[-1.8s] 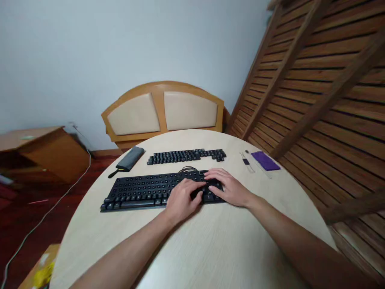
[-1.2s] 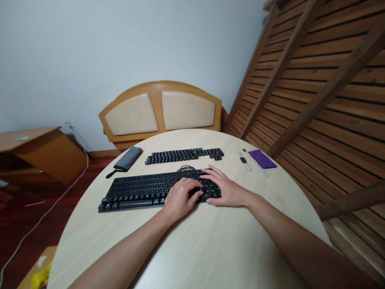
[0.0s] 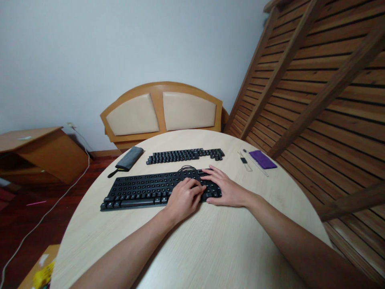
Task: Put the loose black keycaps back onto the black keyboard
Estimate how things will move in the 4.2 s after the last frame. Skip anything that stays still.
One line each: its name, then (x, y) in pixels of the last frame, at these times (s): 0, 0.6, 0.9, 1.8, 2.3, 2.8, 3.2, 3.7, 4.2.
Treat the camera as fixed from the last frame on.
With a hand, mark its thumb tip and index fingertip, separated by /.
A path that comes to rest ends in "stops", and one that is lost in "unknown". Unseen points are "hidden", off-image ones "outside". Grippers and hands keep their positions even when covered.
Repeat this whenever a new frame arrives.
small black keycap: (217, 158) (217, 158) (217, 158) (217, 158) (217, 158) (217, 160) (217, 166) (211, 177) (207, 187)
right hand: (208, 202)/(200, 180) (209, 202)/(204, 170) (209, 201)/(205, 168) (211, 192)/(206, 169) (217, 165)/(213, 165) (218, 166)/(216, 158) (219, 167)/(216, 166) (213, 178)/(210, 178) (210, 190)/(205, 188)

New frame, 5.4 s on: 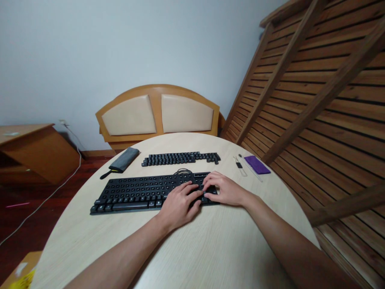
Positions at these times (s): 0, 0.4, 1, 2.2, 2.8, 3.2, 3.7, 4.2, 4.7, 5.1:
small black keycap: (217, 163) (217, 163) (217, 163) (217, 163) (216, 163) (216, 170) (210, 177) (209, 189) (208, 192) (208, 193)
right hand: (207, 195)/(205, 193) (205, 194)/(206, 194) (205, 194)/(205, 194) (206, 194)/(205, 195) (214, 172)/(214, 160) (218, 172)/(212, 169) (212, 180)/(209, 177) (211, 191)/(208, 189) (210, 194)/(208, 193) (210, 194)/(207, 196)

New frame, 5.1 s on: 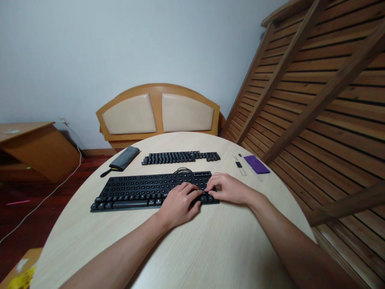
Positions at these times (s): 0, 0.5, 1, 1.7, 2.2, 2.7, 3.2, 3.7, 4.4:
right hand: (210, 193)/(206, 194) (210, 194)/(208, 190) (210, 194)/(208, 191) (209, 193)/(208, 191) (211, 193)/(208, 193) (211, 191)/(209, 194) (213, 191)/(210, 194) (223, 167)/(221, 168) (220, 167)/(220, 155)

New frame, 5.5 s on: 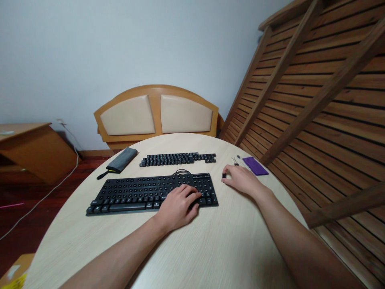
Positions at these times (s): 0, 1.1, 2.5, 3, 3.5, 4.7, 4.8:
long black keycap: (224, 175) (210, 180) (210, 185) (211, 187) stops
right hand: (224, 179)/(224, 174) (214, 184)/(207, 180) (211, 189)/(205, 186) (211, 190)/(206, 188) (217, 169)/(215, 162) (218, 168)/(215, 165) (217, 169)/(216, 168)

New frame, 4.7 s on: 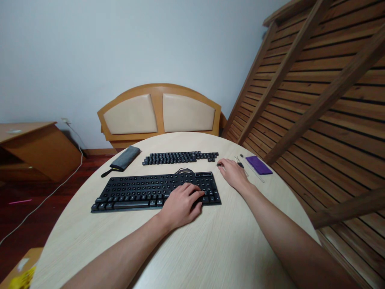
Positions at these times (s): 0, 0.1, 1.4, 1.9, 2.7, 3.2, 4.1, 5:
black keyboard: (158, 192) (158, 192) (151, 195) (146, 199) stops
small black keycap: (218, 165) (219, 166) (197, 185) (200, 193) stops
left hand: (201, 203)/(205, 195) (201, 203)/(204, 196) (197, 187)/(198, 185) (199, 195)/(199, 194) (199, 198)/(201, 195) (199, 198)/(201, 195) (199, 198)/(198, 201) (199, 194)/(201, 194)
right hand: (220, 167)/(218, 164) (220, 168)/(218, 167) (206, 180)/(202, 179) (204, 183)/(199, 181) (204, 184)/(199, 181) (203, 184)/(199, 182) (201, 196)/(195, 180) (205, 192)/(195, 178)

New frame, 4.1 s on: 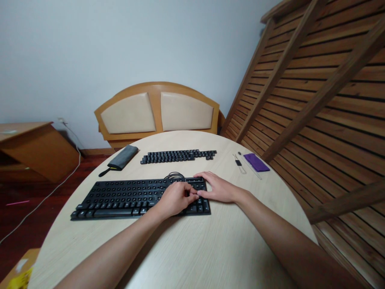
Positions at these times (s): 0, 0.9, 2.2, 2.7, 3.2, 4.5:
small black keycap: (212, 158) (212, 158) (212, 160) (208, 162) (198, 185) (198, 185)
left hand: (197, 196)/(196, 199) (196, 191)/(198, 192) (194, 192)/(191, 182) (195, 192)/(193, 177) stops
right hand: (198, 194)/(192, 178) (202, 190)/(193, 176) (214, 164)/(212, 160) (208, 163)/(207, 162) (201, 186)/(198, 188) (204, 186)/(199, 188)

